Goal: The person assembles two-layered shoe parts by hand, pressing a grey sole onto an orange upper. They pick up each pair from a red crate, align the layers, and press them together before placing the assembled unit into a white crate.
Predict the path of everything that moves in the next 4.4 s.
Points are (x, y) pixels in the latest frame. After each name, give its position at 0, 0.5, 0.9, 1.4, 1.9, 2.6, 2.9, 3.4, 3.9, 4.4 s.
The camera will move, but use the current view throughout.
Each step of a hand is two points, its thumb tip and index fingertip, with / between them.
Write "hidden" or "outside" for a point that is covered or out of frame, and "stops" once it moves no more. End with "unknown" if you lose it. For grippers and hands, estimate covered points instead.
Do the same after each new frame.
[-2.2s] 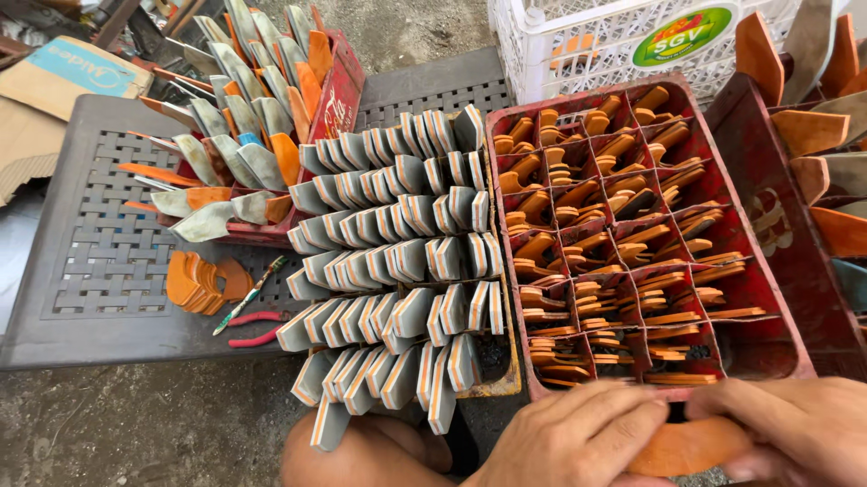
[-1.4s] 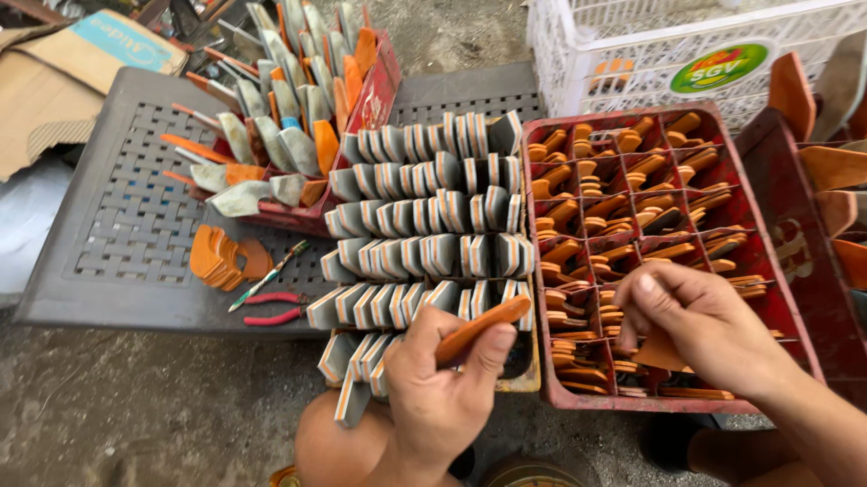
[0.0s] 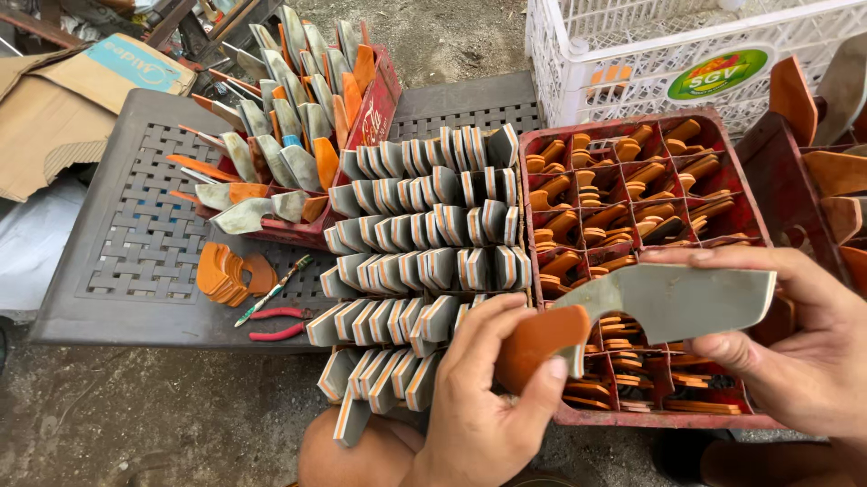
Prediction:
grey layered sole piece with orange stripe: (664, 304) (696, 317) (632, 303) (641, 291) (632, 298) (630, 292) (669, 264) (638, 270) (627, 273) (649, 286)
curved orange upper piece: (540, 345) (600, 345) (615, 354) (611, 332) (610, 337) (606, 331) (627, 338) (632, 341) (637, 344) (642, 348)
curved orange upper piece: (775, 321) (787, 327) (730, 312) (680, 299) (678, 301) (674, 304) (682, 324) (699, 317) (689, 319) (678, 361)
left hand: (552, 359)/(526, 309) (620, 365)/(600, 323) (630, 343)/(640, 341) (623, 339)/(634, 329) (617, 338)/(632, 338) (623, 348)/(626, 332) (615, 348)/(622, 328) (649, 368)/(612, 318) (650, 373)/(619, 314) (641, 392)/(646, 341)
right hand: (704, 337)/(699, 261) (716, 360)/(707, 272) (638, 325)/(633, 290) (630, 318)/(613, 302) (623, 320)/(609, 302) (622, 320)/(610, 295) (644, 307)/(617, 281) (644, 320)/(618, 306) (639, 320)/(621, 320) (646, 333)/(597, 316)

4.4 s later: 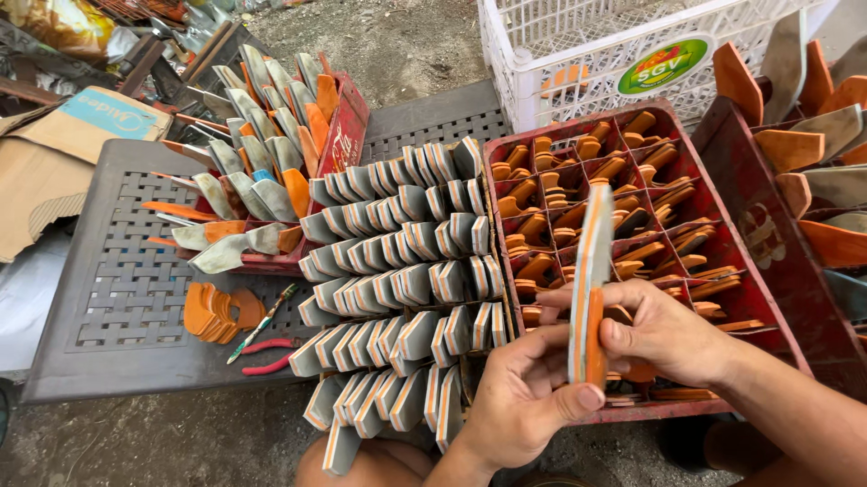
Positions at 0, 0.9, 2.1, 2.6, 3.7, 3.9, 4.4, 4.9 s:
grey layered sole piece with orange stripe: (589, 281) (610, 276) (614, 268) (575, 307) (561, 294) (550, 304) stops
curved orange upper piece: (595, 341) (592, 347) (562, 327) hidden (552, 317) hidden hidden hidden
curved orange upper piece: (631, 349) (629, 320) (617, 313) (617, 300) (603, 294) (663, 319) (597, 339) (587, 344)
left hand: (590, 386)/(596, 334) (574, 380)/(564, 352) (592, 370)/(535, 295) (578, 355)/(593, 340) (558, 335)/(572, 333) (555, 335)/(577, 329) (558, 341)/(576, 328) (551, 334)/(567, 318)
right hand: (597, 326)/(556, 314) (613, 342)/(582, 337) (568, 320)/(573, 291) (573, 319)/(563, 310) (578, 301)/(574, 287) (619, 284)/(617, 267) (583, 300)/(577, 281) (575, 320)/(563, 292)

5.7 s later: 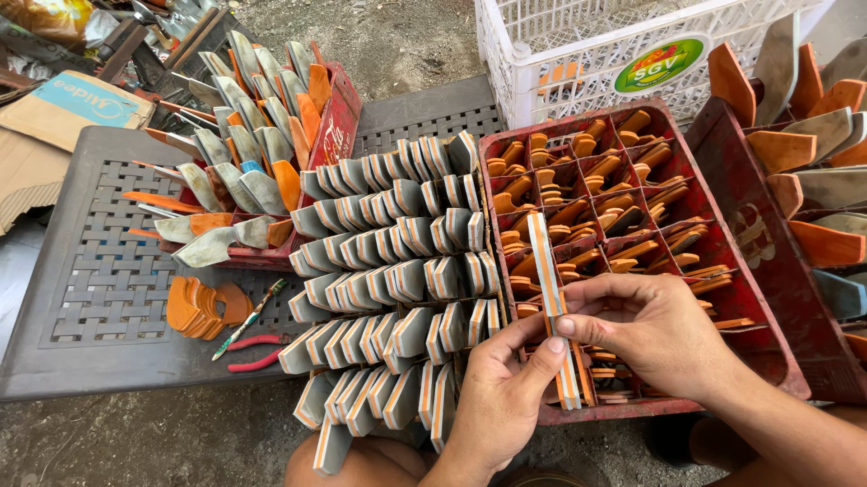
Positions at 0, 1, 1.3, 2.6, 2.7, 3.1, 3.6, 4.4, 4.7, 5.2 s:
grey layered sole piece with orange stripe: (553, 308) (552, 310) (555, 312) (555, 309) (554, 312) (562, 314) (568, 283) (585, 287) (579, 290) (634, 352)
curved orange upper piece: (554, 365) hidden hidden (551, 347) (552, 349) (553, 349) (555, 350) (572, 354) (571, 355) (595, 391)
curved orange upper piece: (581, 365) (577, 372) (580, 372) (571, 347) (569, 345) (579, 368) (585, 346) (604, 366) (593, 358) (616, 404)
left hand: (559, 339)/(571, 320) (562, 339)/(573, 323) (569, 345)/(574, 320) (568, 364)/(538, 303) (570, 363)/(535, 300) (573, 367)/(533, 294) (584, 368)/(574, 351) (611, 396)/(585, 321) (599, 389)/(592, 340) (651, 420)/(617, 393)
right hand: (567, 323)/(563, 300) (566, 325)/(559, 301) (564, 323)/(557, 303) (578, 424)/(538, 281) (572, 386)/(537, 290) (567, 340)/(536, 309) (600, 316)/(584, 302) (595, 344)/(616, 330) (587, 325)/(609, 310) (606, 335)/(642, 343)

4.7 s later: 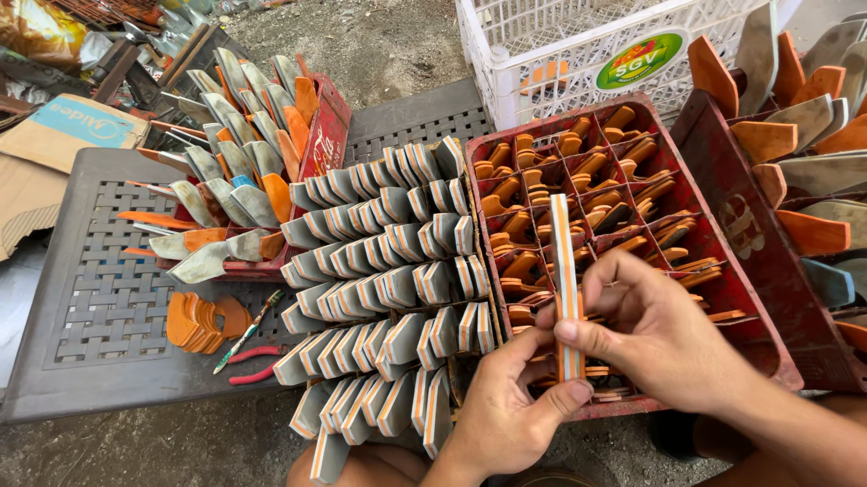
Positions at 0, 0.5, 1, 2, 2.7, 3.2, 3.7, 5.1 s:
grey layered sole piece with orange stripe: (565, 287) (619, 347) (594, 358) (577, 358) hidden hidden hidden hidden
curved orange upper piece: (559, 352) (582, 387) (568, 379) (553, 374) hidden hidden hidden hidden
curved orange upper piece: (581, 354) (603, 398) (591, 388) (579, 382) hidden hidden hidden hidden
left hand: (587, 384)/(580, 336) (638, 413)/(606, 388) (619, 407)/(595, 396) (590, 396)/(583, 374) (500, 350)/(478, 367) (501, 352)/(476, 367) (507, 354)/(483, 366) (545, 367)/(543, 354)
right hand: (574, 322)/(595, 306) (589, 331)/(627, 337) (579, 307)/(615, 320) (587, 305)/(607, 312) unknown

